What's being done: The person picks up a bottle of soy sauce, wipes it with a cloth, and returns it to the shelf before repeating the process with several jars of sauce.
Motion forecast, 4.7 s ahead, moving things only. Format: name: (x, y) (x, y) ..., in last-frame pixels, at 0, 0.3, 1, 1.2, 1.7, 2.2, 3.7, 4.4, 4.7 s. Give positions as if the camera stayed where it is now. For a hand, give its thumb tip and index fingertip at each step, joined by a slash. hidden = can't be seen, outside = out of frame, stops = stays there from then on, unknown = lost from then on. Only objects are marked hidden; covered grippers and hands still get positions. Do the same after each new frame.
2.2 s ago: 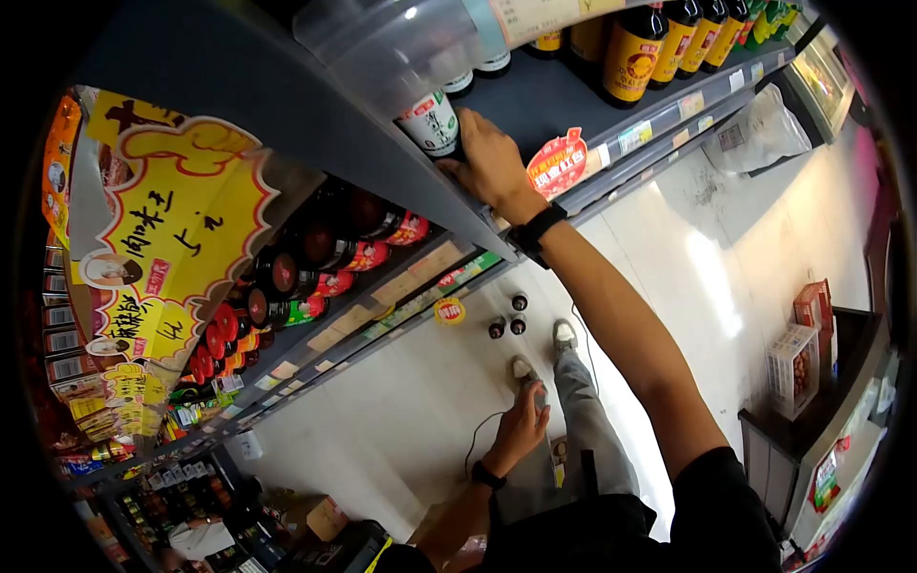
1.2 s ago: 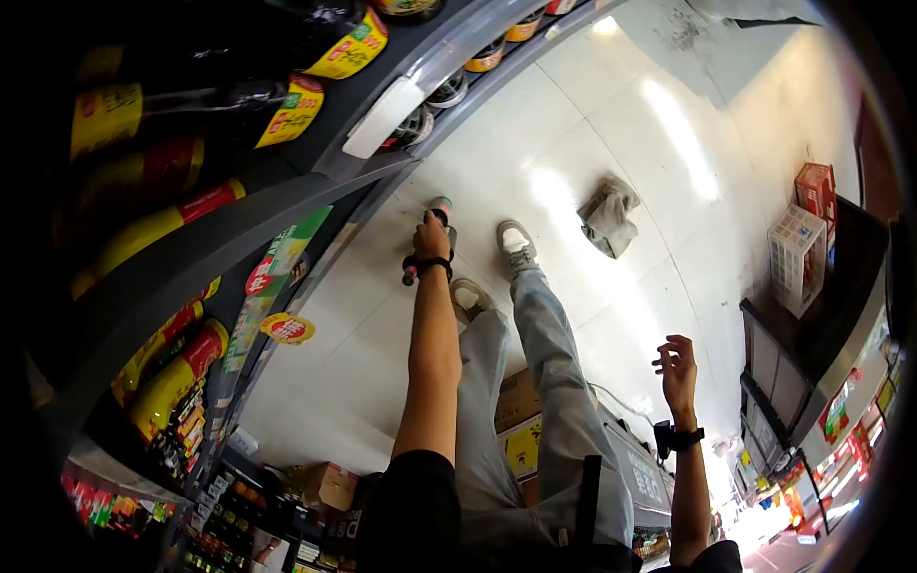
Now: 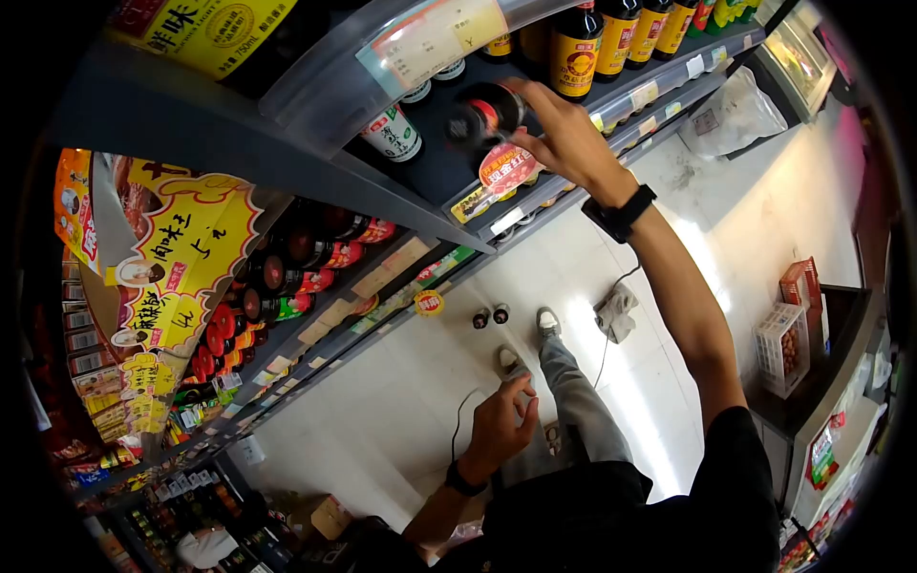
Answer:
white-label soy sauce bottle: (484, 115) (457, 91) (433, 98) (430, 98) (428, 100) (424, 100) hidden (424, 100) (424, 100)
white-label soy sauce bottle: (502, 314) (502, 314) (502, 314) (502, 314) (502, 314) (502, 314) (511, 308) (583, 311) (578, 295)
left hand: (532, 399)/(526, 374) (536, 381)/(523, 355) (538, 370)/(524, 344) (537, 372)/(523, 346) (532, 372)/(518, 345) (531, 371)/(519, 346) (514, 310)/(508, 309) (606, 355)/(568, 293) (586, 323)/(563, 274)
right hand: (502, 132)/(506, 78) (465, 123)/(476, 71) (430, 118)/(448, 69) (427, 119)/(446, 69) (424, 121)/(441, 72) (418, 124)/(442, 78) (604, 365)/(610, 358) (564, 330)/(600, 296) (579, 338)/(594, 276)

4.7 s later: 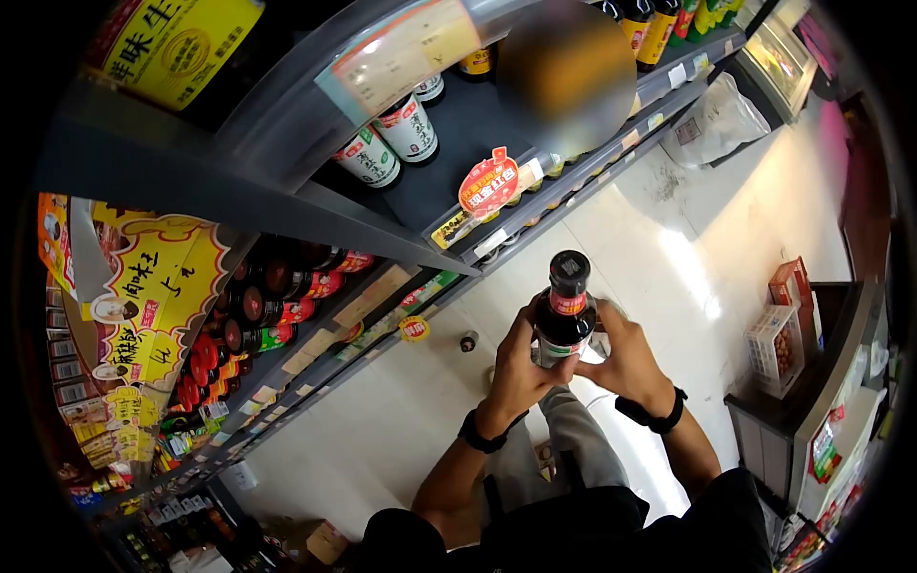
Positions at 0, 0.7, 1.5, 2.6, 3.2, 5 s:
white-label soy sauce bottle: (565, 318) (482, 102) (444, 96) (440, 92) (440, 88) hidden
left hand: (573, 348)/(548, 299) (512, 407)/(492, 383) (510, 395)/(496, 374) (504, 394)/(490, 375) (503, 393)/(488, 375) (495, 378)/(484, 365)
right hand: (567, 363)/(580, 299) (474, 127)/(495, 63) (432, 120)/(464, 62) (433, 144)/(454, 76) (436, 141)/(459, 74) (452, 143)/(457, 83)

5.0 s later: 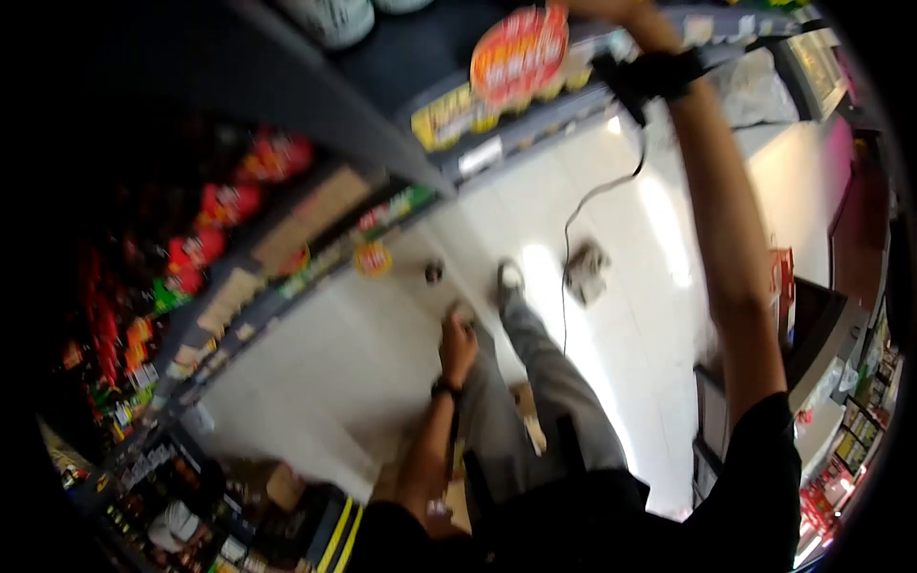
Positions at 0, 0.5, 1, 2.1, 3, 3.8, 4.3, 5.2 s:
white-label soy sauce bottle: (434, 271) (440, 264) (495, 265) (731, 360) outside outside outside outside
red-label chili sauce jar: (269, 155) (269, 155) (269, 155) (269, 155) (269, 155) (269, 155) (269, 155) (228, 147)
left hand: (469, 325)/(457, 308) (441, 279)/(423, 272) (464, 305)/(462, 293) (587, 350)/(540, 173) (415, 440)/(366, 412) (422, 418)/(382, 387) (435, 423)/(400, 392) (229, 145)/(131, 87)
right hand: outside (625, 214)/(624, 205) (537, 315)/(542, 266) (620, 372)/(690, 183) (388, 29)/outside outside outside (662, 384)/(657, 384)

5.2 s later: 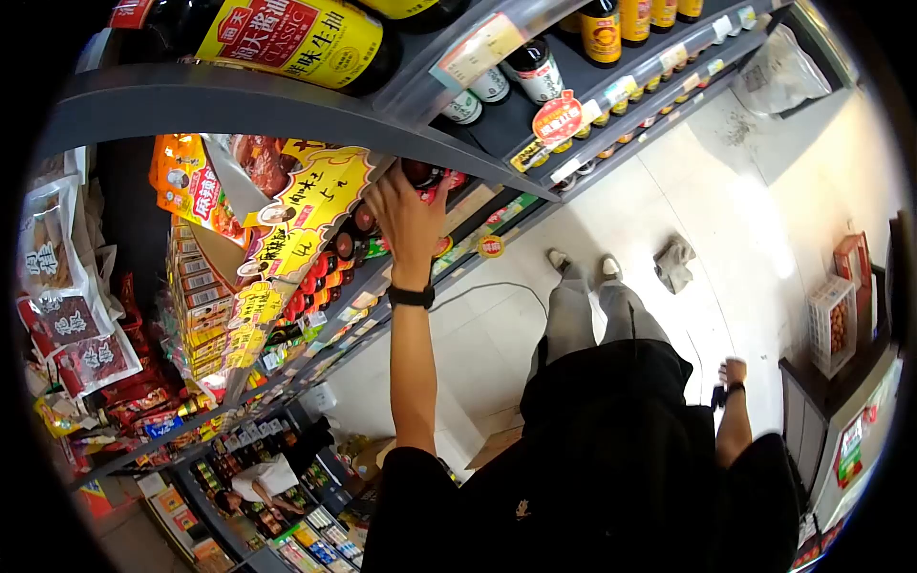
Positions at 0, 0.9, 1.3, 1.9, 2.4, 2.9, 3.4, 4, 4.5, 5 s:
gray cloth: (675, 264) (675, 264) (675, 264) (672, 244) (685, 260) (653, 403) (473, 378) (441, 405) (452, 370) (464, 404)
red-label chili sauce jar: (431, 175) (447, 248) (529, 312) (537, 273) (544, 280) (534, 321) (445, 341) (444, 375) (444, 398) (426, 422)
left hand: (443, 176)/(399, 152) (453, 266)/(426, 242) (529, 320)/(518, 290) (547, 277)/(539, 261) (552, 283)/(544, 263) (522, 347)/(519, 268) (461, 382)/(441, 330) (434, 424)/(435, 380) (440, 412)/(417, 381) (423, 441)/(411, 402)
right hand: (724, 353)/(721, 353) (645, 349)/(643, 349) (634, 369)/(633, 367) (663, 263)/(686, 264) (682, 298)/(685, 293) (673, 447)/(701, 402) (449, 367)/(470, 345) (445, 417)/(465, 390) (442, 375)/(451, 350) (433, 413)/(432, 408)

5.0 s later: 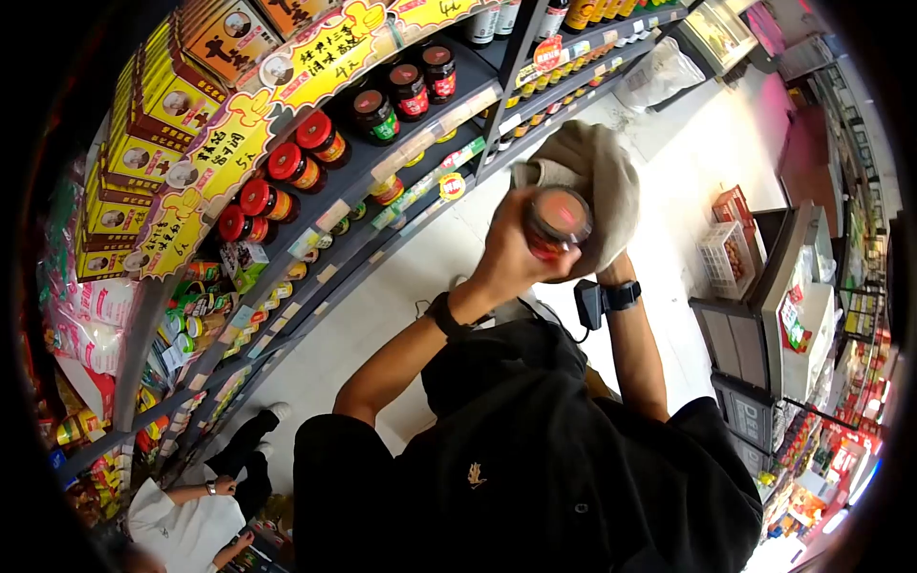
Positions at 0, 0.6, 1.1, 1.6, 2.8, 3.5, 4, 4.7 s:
gray cloth: (593, 186) (605, 188) (574, 180) (608, 171) (684, 200) (660, 207) (623, 199) (549, 178)
red-label chili sauce jar: (556, 223) (576, 192) (599, 234) (600, 188) (484, 49) stops
red-label chili sauce jar: (438, 72) (438, 72) (438, 72) (438, 72) hidden (444, 74) (467, 67) (499, 197)
left hand: (569, 239)/(545, 188) (588, 210)/(566, 169) (614, 262)/(638, 212) (614, 203)/(591, 159) (498, 57)/(489, 17) (447, 74)/(450, 37) (485, 78)/(469, 41) (516, 222)/(500, 162)
right hand: (581, 185)/(604, 148) (607, 196)/(606, 180) (608, 186)/(589, 156) (606, 167)/(598, 157) (678, 193)/(671, 196) (657, 196)/(648, 197) (647, 198)/(631, 186) (529, 165)/(518, 148)

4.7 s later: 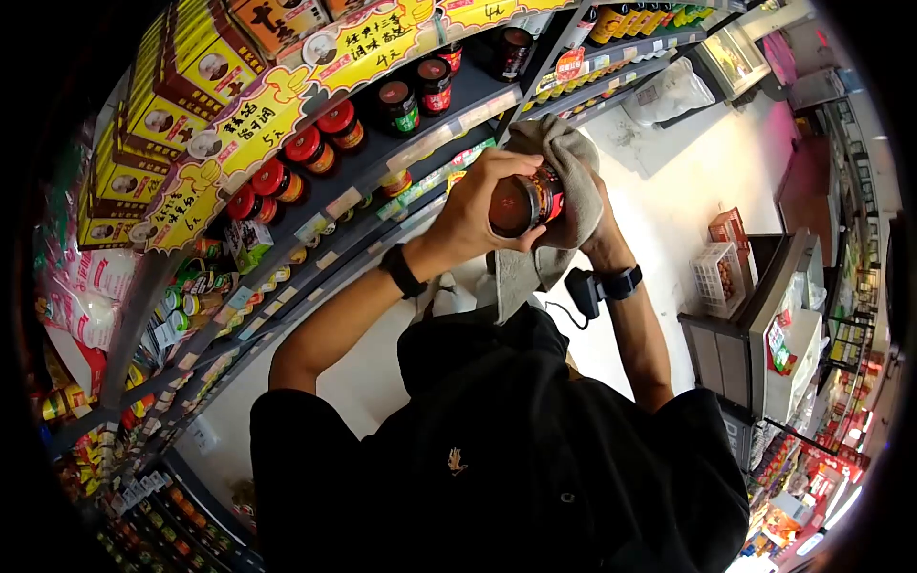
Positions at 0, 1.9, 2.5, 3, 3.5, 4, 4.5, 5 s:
gray cloth: (563, 186) (541, 192) (663, 201) (661, 174) (648, 174) (628, 186) (582, 187) (503, 139)
red-label chili sauce jar: (526, 202) (586, 245) (511, 75) (483, 58) (486, 65) stops
red-label chili sauce jar: (434, 85) (434, 85) (434, 85) (434, 85) (434, 85) (437, 88) (480, 114) (502, 192)
left hand: (539, 228)/(535, 170) (582, 235)/(591, 209) (545, 76)/(500, 60) (513, 59)/(471, 47) (500, 79)/(477, 54) (457, 79)/(418, 54) (499, 117)/(461, 80) (512, 210)/(487, 151)
right hand: (551, 173)/(542, 156) (586, 216)/(575, 199) (676, 182)/(670, 183) (672, 157)/(667, 158) (658, 156)/(653, 157) (649, 175)/(644, 168) (633, 191)/(611, 171) (542, 136)/(513, 141)

